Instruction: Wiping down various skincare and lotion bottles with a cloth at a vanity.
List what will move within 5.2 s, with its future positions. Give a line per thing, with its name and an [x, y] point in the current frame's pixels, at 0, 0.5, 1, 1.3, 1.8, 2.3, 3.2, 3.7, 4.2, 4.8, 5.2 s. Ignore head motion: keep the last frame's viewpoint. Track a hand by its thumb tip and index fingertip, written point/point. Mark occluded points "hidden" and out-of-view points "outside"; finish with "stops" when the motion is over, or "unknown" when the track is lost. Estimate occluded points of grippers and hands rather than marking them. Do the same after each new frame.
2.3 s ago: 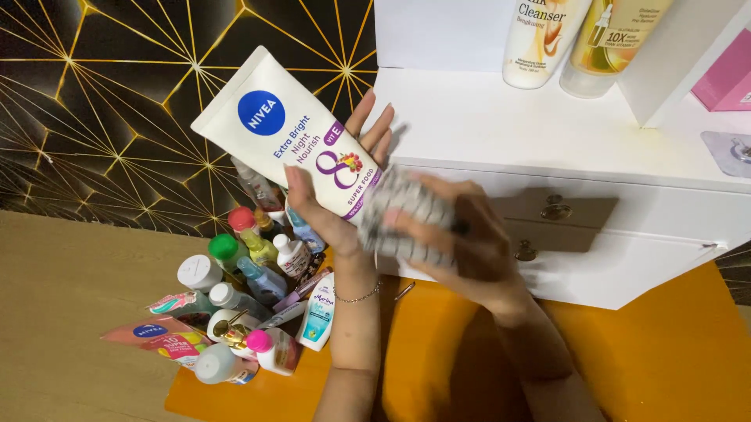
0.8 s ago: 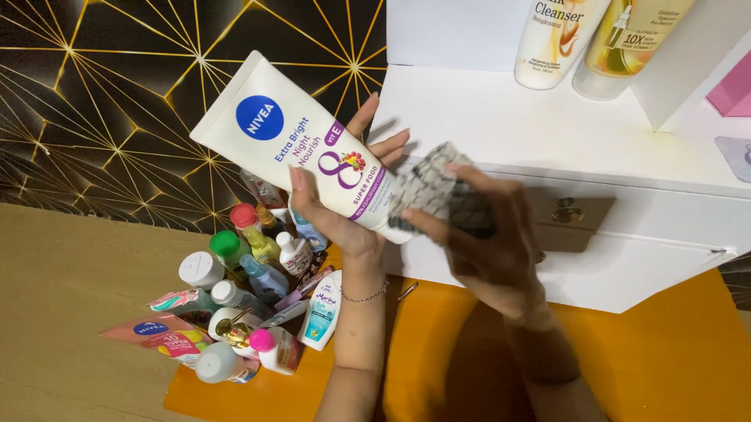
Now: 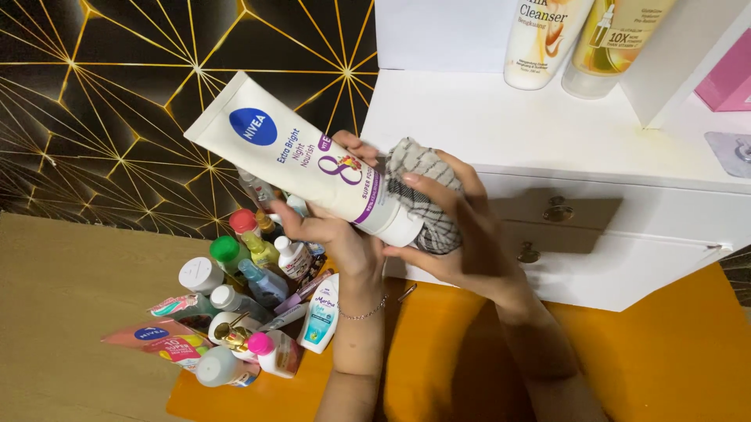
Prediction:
white Nivea lotion tube: [303, 158] [327, 148] [308, 141] [310, 137] [434, 152] [373, 164] [360, 174] [480, 275] [304, 198] [463, 155] [582, 16]
checkered cloth: [425, 193] [444, 207] [421, 201] [404, 222] [476, 182] [415, 211] [392, 240] [556, 167] [389, 224] [536, 200] [632, 92]
left hand: [267, 201]/[332, 139] [327, 168]/[323, 125] [305, 159]/[281, 118] [277, 187]/[299, 115] [412, 180]/[429, 141] [357, 199]/[343, 104] [327, 208]/[293, 122] [508, 210]/[526, 149] [244, 233]/[199, 184] [432, 114]/[325, 46] outside
right hand: [387, 263]/[410, 180] [432, 233]/[438, 161] [415, 227]/[410, 191] [402, 259]/[376, 237] [445, 216]/[450, 181] [402, 254]/[392, 222] [384, 308]/[376, 265] [530, 206]/[566, 166] [373, 279]/[367, 229] [480, 246]/[529, 187] [564, 110]/[668, 32]

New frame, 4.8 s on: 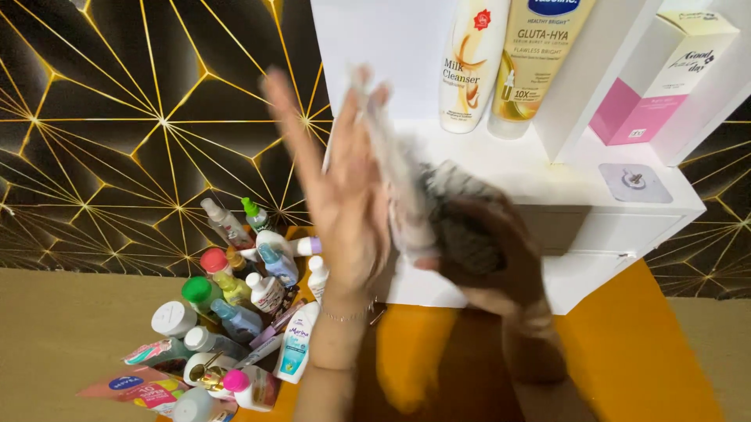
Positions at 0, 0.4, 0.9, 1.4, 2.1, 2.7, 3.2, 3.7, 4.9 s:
white Nivea lotion tube: [399, 182] [477, 68] [495, 56] [510, 58] [526, 73] [534, 85] stops
checkered cloth: [464, 217] [529, 124] [564, 55] [581, 79] [552, 89] [449, 125] [236, 223] [139, 336] [162, 338]
pink Nivea tube with red cap: [141, 388] [141, 388] [141, 388] [141, 388] [141, 388] [141, 388] [141, 388] [141, 388] outside
left hand: [353, 155]/[266, 100] [475, 26]/outside outside/[493, 5] [488, 127]/[469, 85] [517, 137]/[501, 98] [397, 143]/[399, 115] [193, 288]/[192, 263] [108, 386]/[81, 358] [89, 390]/[68, 396]
right hand: [423, 261]/[455, 206] [481, 139]/[546, 77] [519, 59]/outside [540, 84]/[608, 31] [530, 117]/[555, 70] [454, 152]/[438, 107] [264, 228]/[210, 225] [195, 331]/[103, 347] [186, 371]/[157, 315]

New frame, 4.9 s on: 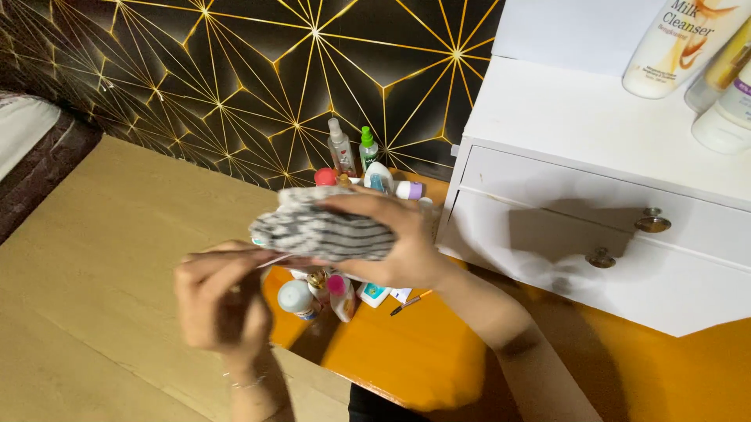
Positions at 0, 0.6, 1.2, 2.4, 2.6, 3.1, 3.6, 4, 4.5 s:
checkered cloth: [323, 229] [659, 179] [556, 213] [580, 203] [490, 221] [608, 202] [531, 207] [634, 200] [539, 199]
pink Nivea tube with red cap: [282, 260] [527, 215] [569, 156] [572, 157] [475, 158] [574, 170] [546, 145] [595, 172] [491, 148]
left hand: [255, 255]/[250, 253] [502, 230]/[513, 193] [513, 187]/[558, 175] [510, 204]/[536, 182] [497, 198]/[509, 180] [534, 210]/[545, 203] [528, 194]/[539, 140] [567, 206]/[581, 182] [459, 179]/[478, 159]
right hand: [331, 266]/[329, 206] [596, 195]/[642, 174] [541, 246]/[582, 213] [528, 202]/[587, 183] [465, 241]/[474, 231] [530, 223]/[565, 190] [498, 228]/[513, 219] [563, 214]/[631, 197] [510, 233]/[541, 201]

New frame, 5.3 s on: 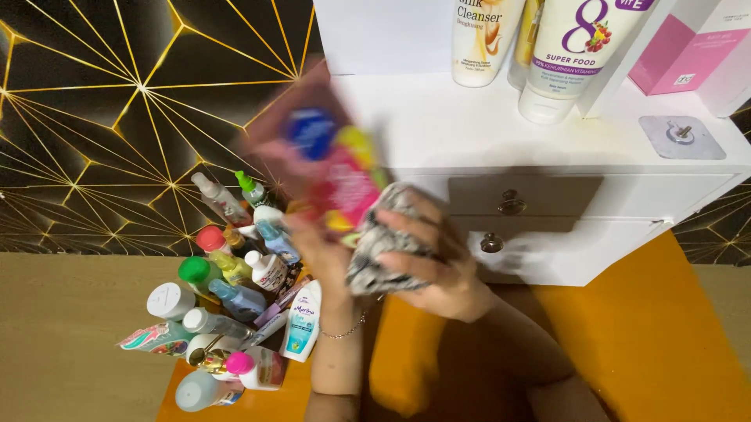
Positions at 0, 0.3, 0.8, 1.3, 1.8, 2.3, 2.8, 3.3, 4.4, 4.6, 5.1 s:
checkered cloth: [387, 244] [481, 205] [369, 252] [487, 204] [408, 229] [525, 214] [584, 167] [573, 192] [418, 199] [433, 181] [326, 240]
pink Nivea tube with red cap: [331, 170] [467, 175] [314, 164] [464, 181] [340, 172] [490, 170] [496, 191] [478, 201] [392, 151] [394, 174] [260, 165]
left hand: [302, 215]/[325, 195] [425, 209]/[446, 192] [272, 212]/[314, 180] [433, 213]/[446, 235] [299, 223]/[324, 184] [481, 232]/[477, 174] [477, 217]/[424, 126] [443, 231]/[438, 142] [351, 191]/[344, 125] [357, 205]/[360, 141] [205, 204]/[247, 129]
right hand: [362, 288]/[372, 262] [440, 220]/[496, 205] [382, 284]/[354, 275] [457, 215]/[512, 195] [379, 273]/[394, 238] [481, 237]/[535, 181] [530, 192]/[584, 143] [517, 206]/[586, 166] [395, 248]/[388, 205] [411, 207]/[445, 148] [348, 289]/[314, 272]

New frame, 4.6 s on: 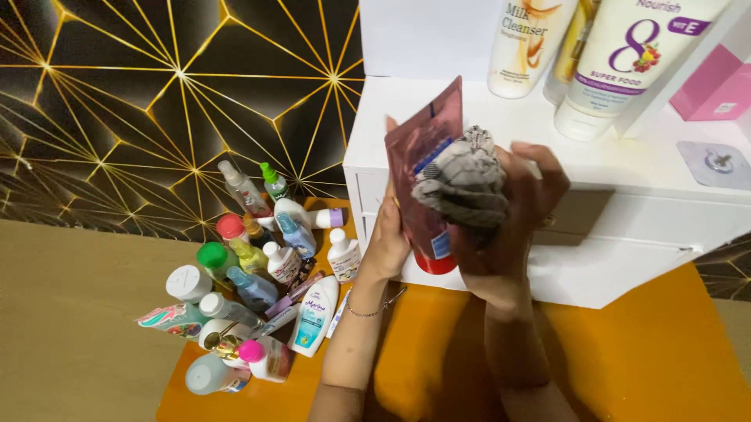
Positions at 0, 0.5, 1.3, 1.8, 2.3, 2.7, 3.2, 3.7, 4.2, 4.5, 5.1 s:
checkered cloth: [466, 185] [351, 236] [358, 235] [461, 203] [468, 215] [412, 237] [457, 220] [355, 269] [391, 221] [341, 267] [369, 240]
pink Nivea tube with red cap: [422, 176] [291, 158] [323, 156] [422, 244] [420, 244] [403, 220] [421, 226] [317, 206] [341, 213] [295, 196] [294, 203]
left hand: [386, 204]/[389, 141] [236, 191]/[282, 121] [263, 178]/[281, 123] [421, 235]/[441, 162] [411, 264]/[449, 159] [403, 245]/[410, 164] [440, 282]/[452, 227] [297, 250]/[248, 176] [326, 242]/[283, 170] [269, 226]/[209, 165] [283, 229]/[203, 176]
right hand: [440, 210]/[482, 153] [367, 287]/[339, 267] [373, 275]/[342, 258] [440, 221]/[474, 169] [430, 236]/[456, 202] [392, 283]/[413, 224] [427, 234]/[459, 183] [362, 320]/[340, 285] [375, 243]/[382, 195] [345, 313]/[332, 271] [346, 293]/[350, 219]

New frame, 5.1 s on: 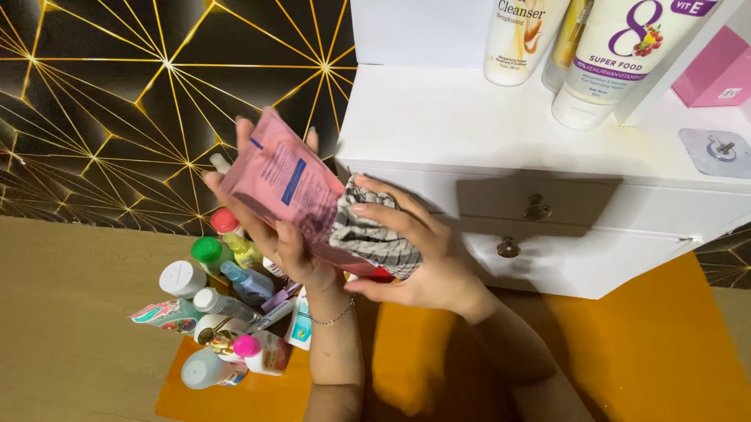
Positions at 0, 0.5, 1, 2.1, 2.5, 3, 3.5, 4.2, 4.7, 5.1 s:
checkered cloth: [375, 232] [404, 220] [427, 222] [474, 222] [353, 246] [471, 188] [391, 218] [458, 198] [364, 239] [374, 233]
pink Nivea tube with red cap: [299, 193] [330, 201] [342, 181] [454, 205] [311, 172] [438, 239] [373, 161] [415, 242] [336, 170] [272, 207]
left hand: [288, 220]/[207, 166] [305, 195]/[165, 169] [328, 173]/[356, 120] [449, 229]/[458, 159] [269, 201]/[303, 126] [417, 208]/[434, 156] [330, 168]/[369, 121] [403, 213]/[430, 184] [312, 210]/[311, 137] [211, 248]/[247, 154]
right hand: [352, 286]/[356, 210] [375, 282]/[392, 189] [427, 245]/[402, 153] [424, 259]/[560, 193] [373, 282]/[371, 225] [472, 227]/[480, 191] [382, 263]/[387, 227] [418, 230]/[439, 203] [368, 277]/[355, 251] [375, 275]/[366, 233]

